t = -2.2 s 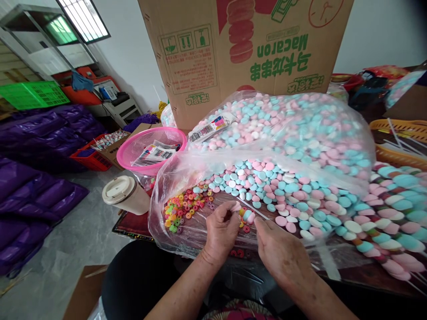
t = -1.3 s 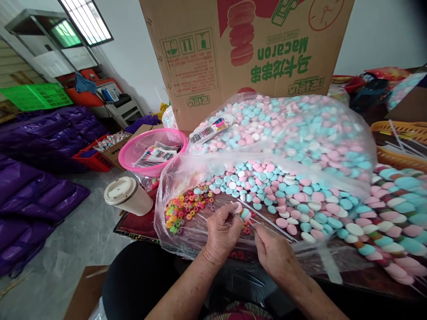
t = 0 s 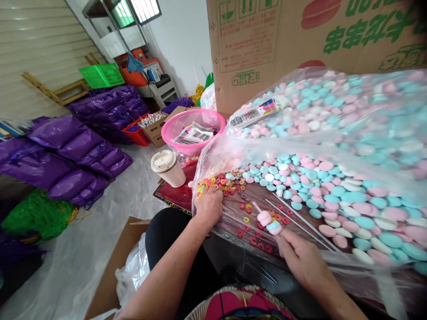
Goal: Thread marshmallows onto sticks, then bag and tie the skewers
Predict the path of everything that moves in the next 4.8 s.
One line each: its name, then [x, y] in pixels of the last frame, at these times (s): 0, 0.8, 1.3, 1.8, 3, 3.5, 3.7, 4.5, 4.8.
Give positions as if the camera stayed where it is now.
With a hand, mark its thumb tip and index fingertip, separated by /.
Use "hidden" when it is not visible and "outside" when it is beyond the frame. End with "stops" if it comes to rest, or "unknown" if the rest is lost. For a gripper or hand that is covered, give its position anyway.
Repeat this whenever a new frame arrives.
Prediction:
marshmallow skewer: [270, 222] [262, 226] [260, 232] [260, 235] [264, 225] [263, 226] [264, 228] [267, 227] [268, 227]
orange candy ring: hidden [249, 211] [246, 219] [249, 223] [254, 212] [252, 215] [253, 216] [257, 215] [258, 213]
left hand: [223, 199]/[223, 200] [250, 209]/[248, 195] [250, 212]/[251, 199] [256, 217]/[255, 202] [224, 197]/[224, 200] [249, 204]/[247, 204] [252, 206]/[250, 207] [257, 204]/[254, 209] [258, 200]/[255, 208]
right hand: [278, 233]/[283, 250] [277, 239]/[275, 250] [276, 245]/[274, 254] [276, 248]/[273, 256] [275, 235]/[279, 254] [275, 240]/[276, 255] [277, 241]/[277, 255] [278, 238]/[280, 255] [280, 238]/[280, 254]

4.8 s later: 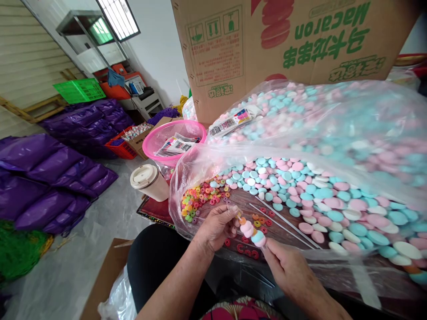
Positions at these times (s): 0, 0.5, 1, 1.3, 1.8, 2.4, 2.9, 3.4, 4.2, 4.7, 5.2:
marshmallow skewer: [253, 234] [255, 232] [254, 232] [257, 230] [299, 207] [292, 202] [284, 204] [281, 223] [270, 224] [269, 223] [265, 223]
pink marshmallow: hidden hidden hidden hidden hidden [282, 216] [277, 218] [249, 200] [247, 200] [250, 203] [251, 205]
left hand: [239, 209]/[239, 216] [236, 211]/[236, 214] [240, 215]/[240, 210] [254, 215]/[252, 215] [283, 207]/[285, 206] [283, 210]/[280, 213] [292, 233]/[285, 214] [257, 200]/[252, 196] [255, 204]/[253, 197] [256, 207]/[256, 201] [257, 206]/[256, 202]
right hand: [263, 245]/[266, 261] [265, 245]/[267, 257] [267, 245]/[268, 259] [263, 239]/[258, 249] [307, 221]/[305, 224] [287, 218]/[282, 220] [282, 220]/[277, 222] [292, 237]/[291, 250] [284, 238]/[285, 253] [283, 236]/[281, 250] [279, 235]/[277, 248]

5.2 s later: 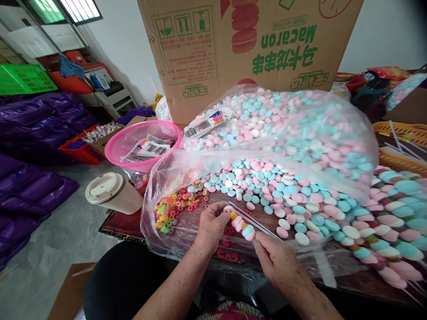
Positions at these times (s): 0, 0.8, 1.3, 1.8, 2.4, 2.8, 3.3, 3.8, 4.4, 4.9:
marshmallow skewer: [242, 227] [249, 225] [244, 226] [240, 226] [235, 229] [227, 217] [390, 178] hidden hidden hidden
white plastic stick: hidden hidden hidden hidden hidden [255, 217] [255, 217] [255, 217] [255, 194] [255, 193]
right hand: [255, 238]/[254, 251] [265, 239]/[259, 244] [260, 241]/[254, 247] [255, 241]/[250, 250] [248, 238]/[239, 240] [240, 243]/[236, 238] [399, 214]/[371, 210] [275, 214]/[279, 226] [262, 203]/[259, 203] [256, 199]/[258, 202]

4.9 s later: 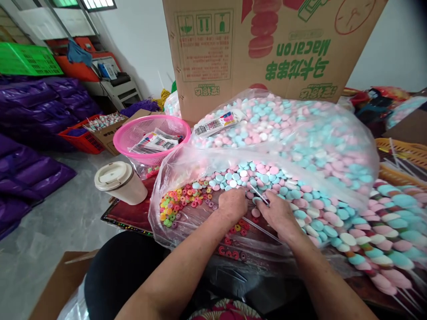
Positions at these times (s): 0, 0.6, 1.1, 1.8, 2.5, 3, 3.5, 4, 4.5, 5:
white plastic stick: [258, 194] [263, 206] [278, 218] [283, 220] [276, 220] [280, 221] [271, 219] [254, 216] [250, 217] [251, 210]
white and blue marshmallow: hidden [251, 202] [253, 211] [259, 212] [254, 213] [258, 211] [251, 210] [243, 207] [248, 214] [259, 218]
left hand: [243, 199]/[244, 195] [257, 213]/[256, 207] [264, 218]/[252, 209] [269, 221]/[261, 213] [263, 218]/[258, 215] [268, 219]/[262, 212] [258, 216]/[252, 210] [251, 212]/[246, 208] [248, 219]/[254, 216] [226, 214]/[229, 207]
right hand: [259, 200]/[260, 203] [255, 206]/[250, 199] [258, 213]/[255, 212] [265, 211]/[266, 215] [261, 212]/[262, 218] [263, 215]/[257, 209] [264, 218]/[256, 202] [275, 236]/[256, 213] [267, 232]/[255, 218] [265, 227]/[261, 234]

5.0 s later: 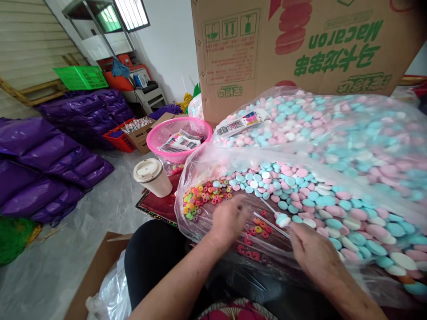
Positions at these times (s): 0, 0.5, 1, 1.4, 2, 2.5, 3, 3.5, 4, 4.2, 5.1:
white plastic stick: [274, 212] [253, 218] [265, 212] [260, 222] [256, 223] [256, 225] [255, 224] [255, 222] [261, 220] stops
white and blue marshmallow: [283, 220] [262, 226] [273, 222] [270, 232] [265, 232] [263, 235] [262, 233] [263, 232] [271, 230] stops
left hand: [247, 212]/[250, 206] [238, 202]/[238, 206] [237, 198]/[234, 188] [237, 211]/[240, 211] [240, 216]/[244, 210] [245, 218]/[252, 214] [245, 216]/[251, 215] [238, 211]/[244, 211] [230, 191]/[231, 190] [230, 196]/[234, 191] [248, 207]/[249, 205]
right hand: [290, 230]/[285, 237] [271, 235]/[268, 243] [276, 232]/[276, 244] [273, 239]/[274, 250] [274, 242]/[271, 246] [275, 246]/[269, 249] [273, 244]/[267, 248] [274, 243]/[270, 250] [276, 239]/[273, 247] stops

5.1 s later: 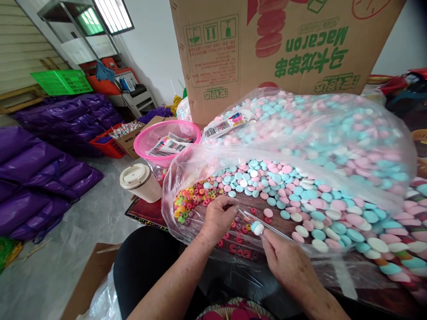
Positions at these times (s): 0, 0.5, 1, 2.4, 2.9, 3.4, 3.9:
white plastic stick: [249, 220] [249, 216] [250, 218] [266, 194] [270, 192] [269, 197] [259, 215]
white and blue marshmallow: [257, 228] [256, 225] [258, 227] [268, 197] [272, 197] [272, 202] [273, 227]
orange candy ring: [237, 208] [238, 205] [241, 204] [263, 188] [269, 188] [268, 193] [263, 217]
pink and white marshmallow: hidden hidden hidden [261, 208] [266, 210] [256, 205] [242, 201]
left hand: [237, 207]/[238, 205] [238, 207]/[241, 203] [244, 204]/[241, 202] [254, 210]/[263, 205] [267, 212]/[263, 209] [262, 207]/[258, 204] [246, 204]/[244, 199]
right hand: [263, 236]/[263, 246] [263, 233]/[261, 242] [264, 233]/[263, 243] [264, 206]/[265, 214] [268, 208]/[269, 214] [278, 216]/[272, 219] [282, 239]/[273, 238]

